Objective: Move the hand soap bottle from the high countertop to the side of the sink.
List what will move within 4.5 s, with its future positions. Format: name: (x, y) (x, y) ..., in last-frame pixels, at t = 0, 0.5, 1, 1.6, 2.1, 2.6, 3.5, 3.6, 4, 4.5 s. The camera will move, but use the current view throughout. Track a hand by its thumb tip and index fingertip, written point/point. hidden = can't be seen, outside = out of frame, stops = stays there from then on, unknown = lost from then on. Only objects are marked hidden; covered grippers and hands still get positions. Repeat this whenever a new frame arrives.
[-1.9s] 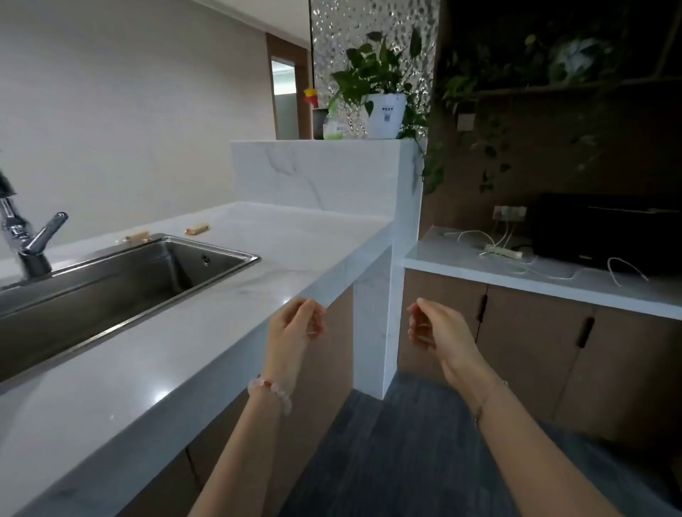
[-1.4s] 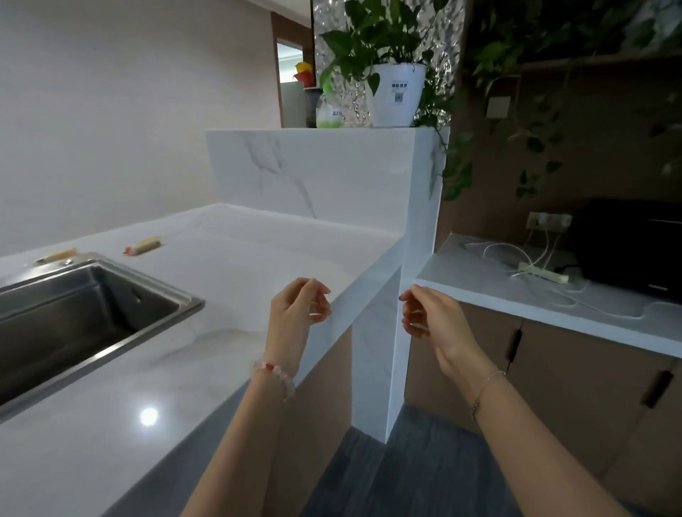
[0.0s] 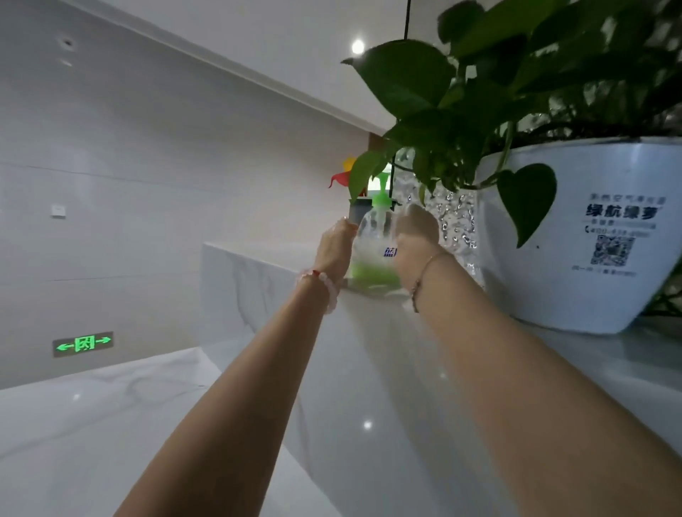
hand soap bottle with green pump: (376, 250) (369, 246) (331, 222) (26, 426) outside outside outside outside outside outside
left hand: (352, 225)/(366, 230) (340, 209)/(360, 230) (294, 186)/(321, 204) (40, 446)/(40, 360) outside outside outside outside outside outside
right hand: (412, 211)/(405, 219) (413, 230)/(387, 242) (358, 203)/(344, 210) (72, 415)/(92, 371) outside outside outside outside outside outside

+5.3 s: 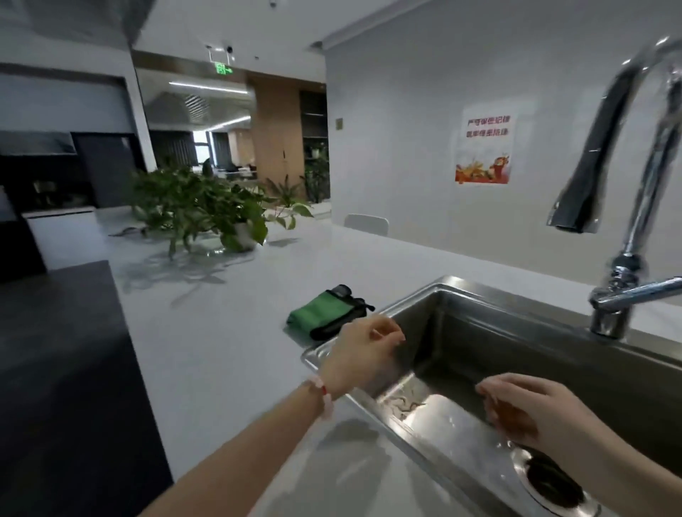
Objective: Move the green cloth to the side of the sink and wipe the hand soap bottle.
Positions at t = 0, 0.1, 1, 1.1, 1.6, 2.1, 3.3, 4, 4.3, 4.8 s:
green cloth with black trim: (325, 313) (325, 313) (316, 288) (326, 289) (646, 361) outside outside outside hidden outside
left hand: (401, 335)/(404, 339) (341, 297)/(343, 302) (335, 282)/(342, 296) (344, 274)/(355, 291) (628, 346)/(649, 358) outside outside outside outside outside
right hand: (478, 387)/(470, 397) (410, 353)/(402, 354) (333, 304)/(335, 313) (344, 303)/(341, 312) (665, 374)/(653, 363) outside outside outside outside outside

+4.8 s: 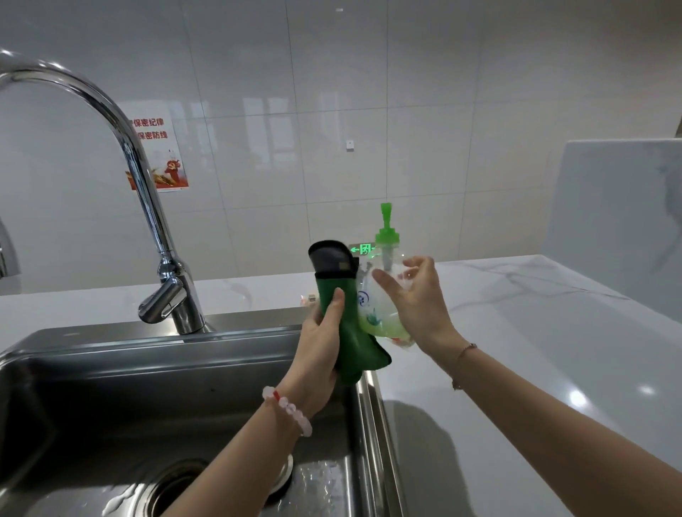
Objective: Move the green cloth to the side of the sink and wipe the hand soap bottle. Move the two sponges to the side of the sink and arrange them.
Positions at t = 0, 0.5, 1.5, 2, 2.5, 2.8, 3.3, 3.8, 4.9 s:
hand soap bottle with green pump: (385, 292) (378, 301) (383, 305) (398, 309) (393, 270) (382, 291) stops
green cloth with black trim: (345, 318) (343, 312) (353, 354) (360, 339) (382, 378) (382, 385) (396, 365) (439, 422) (418, 384)
left hand: (346, 290)/(357, 295) (339, 277)/(361, 290) (328, 316)/(355, 322) (348, 308)/(363, 314) (360, 348)/(376, 358) (358, 354)/(372, 362) (365, 340)/(383, 344) (397, 385)/(386, 379) (398, 285)/(351, 262)
right hand: (374, 268)/(400, 258) (371, 275)/(391, 267) (377, 288)/(400, 270) (390, 290)/(413, 275) (388, 260)/(404, 249) (377, 282)/(393, 269) (423, 303)/(420, 325) (442, 399)/(451, 382) (375, 234)/(391, 240)

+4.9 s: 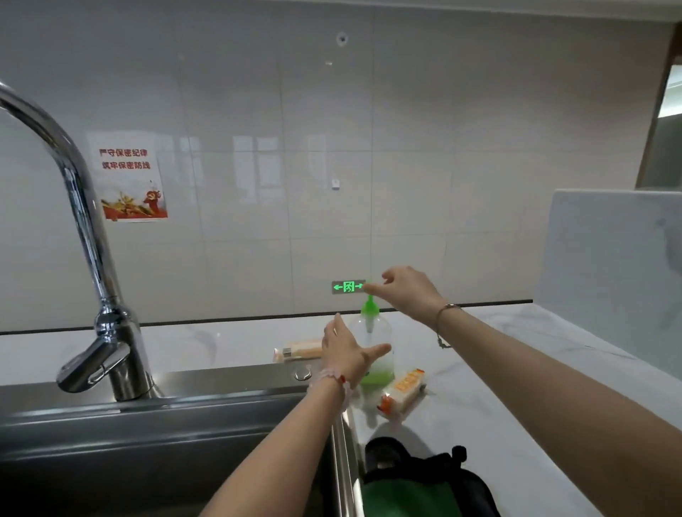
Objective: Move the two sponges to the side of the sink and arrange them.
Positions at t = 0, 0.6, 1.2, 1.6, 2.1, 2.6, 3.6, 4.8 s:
sponge in orange and clear wrapper: (403, 391) (403, 391) (403, 391) (403, 391) (403, 391) (403, 391) (406, 390) (177, 408)
left hand: (388, 342)/(334, 312) (371, 342)/(352, 323) (372, 347)/(353, 327) (371, 347)/(353, 327) (370, 347)/(352, 327) (368, 347)/(342, 318) (314, 375)/(334, 383) (176, 406)/(173, 418)
right hand: (363, 283)/(380, 288) (365, 283)/(366, 286) (375, 289)/(363, 287) (376, 289)/(362, 288) (376, 288)/(361, 289) (397, 288)/(381, 266) (414, 394)/(411, 375) (300, 345)/(297, 329)

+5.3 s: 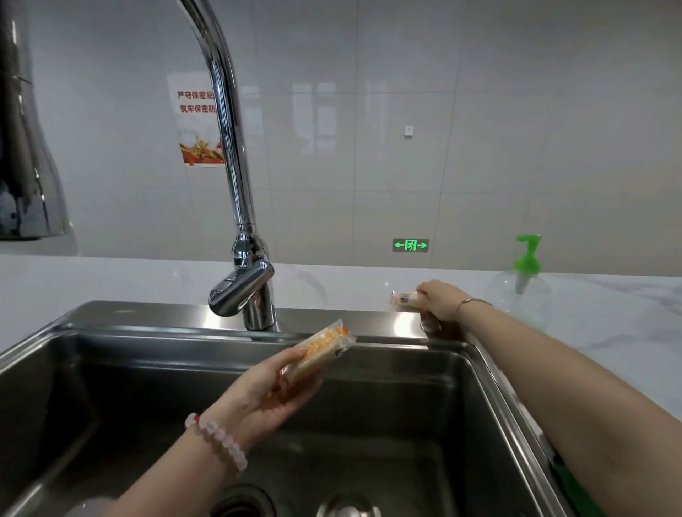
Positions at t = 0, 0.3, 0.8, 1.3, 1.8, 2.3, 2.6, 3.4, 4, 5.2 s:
green cloth with black trim: (575, 492) (575, 492) (575, 492) (575, 492) (575, 492) (575, 492) (606, 502) (438, 439) outside outside
sponge in orange and clear wrapper: (317, 354) (326, 354) (384, 375) (445, 430) (459, 428) (495, 467) (473, 459) outside hidden outside
sponge in orange and clear wrapper: (410, 300) (412, 283) (465, 367) (483, 430) (491, 426) (527, 472) (507, 467) (299, 507) outside outside
left hand: (311, 354)/(309, 362) (329, 352)/(326, 360) (391, 371)/(403, 381) (499, 450)/(487, 452) (531, 479)/(505, 457) outside/(545, 513) outside/(518, 497) outside unknown
right hand: (421, 299)/(420, 304) (419, 294)/(425, 300) (472, 358)/(443, 369) (498, 434)/(486, 448) outside/(677, 414) outside outside (482, 472)/(470, 487) outside outside

